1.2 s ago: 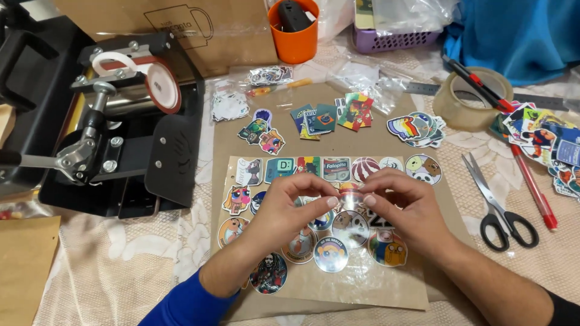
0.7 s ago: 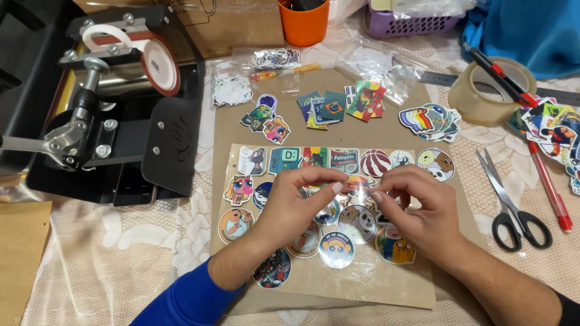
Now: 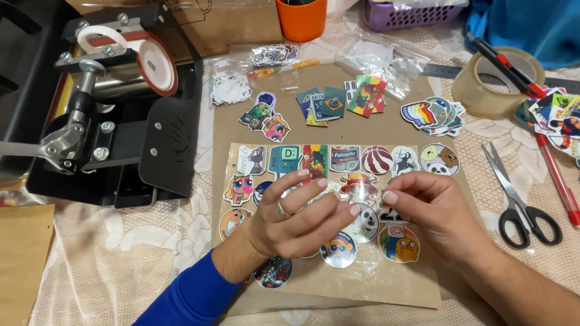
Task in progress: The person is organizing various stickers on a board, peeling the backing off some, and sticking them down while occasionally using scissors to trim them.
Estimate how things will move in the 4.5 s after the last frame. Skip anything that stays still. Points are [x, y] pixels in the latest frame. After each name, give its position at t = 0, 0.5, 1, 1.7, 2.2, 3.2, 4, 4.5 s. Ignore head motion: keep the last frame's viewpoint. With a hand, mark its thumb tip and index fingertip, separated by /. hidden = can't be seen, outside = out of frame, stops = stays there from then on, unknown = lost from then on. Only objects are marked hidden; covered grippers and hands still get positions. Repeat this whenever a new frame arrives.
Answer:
piece of clear adhesive tape: [367, 203] [366, 200] [364, 209] [363, 203] [364, 194] [363, 191] [364, 186] [365, 191]
left hand: [345, 219]/[353, 208] [343, 207]/[344, 204] [353, 213]/[348, 213] [353, 213]/[345, 209] [346, 198]/[338, 182] [344, 191]/[350, 183] [332, 174]/[344, 162] [353, 194]/[357, 186]
right hand: [386, 198]/[386, 194] [387, 196]/[388, 196] [377, 205]/[381, 207] [380, 198]/[380, 196] [379, 207]/[384, 191] [381, 195]/[381, 196] [388, 196]/[395, 193] [377, 193]/[378, 191]

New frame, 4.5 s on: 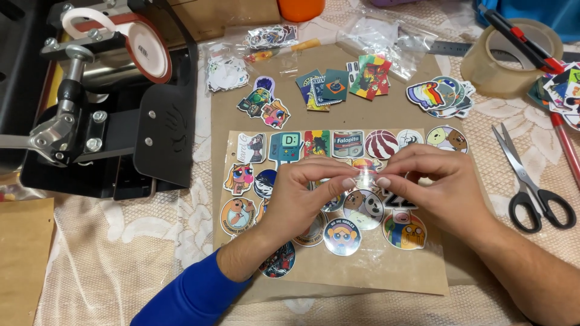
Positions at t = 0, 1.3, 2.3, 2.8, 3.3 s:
piece of clear adhesive tape: [366, 178] [358, 172] [374, 239] [375, 233] [376, 240]
black-handled scissors: [527, 181] [527, 181] outside [398, 295] [406, 276]
left hand: [354, 182]/[358, 173] [337, 168]/[342, 161] [352, 237]/[353, 224] [354, 228]/[347, 221] [350, 240]/[353, 211]
right hand: [379, 180]/[380, 178] [476, 163]/[490, 111] [392, 325]/[414, 291] [360, 313]/[383, 285] [367, 283]/[385, 261]

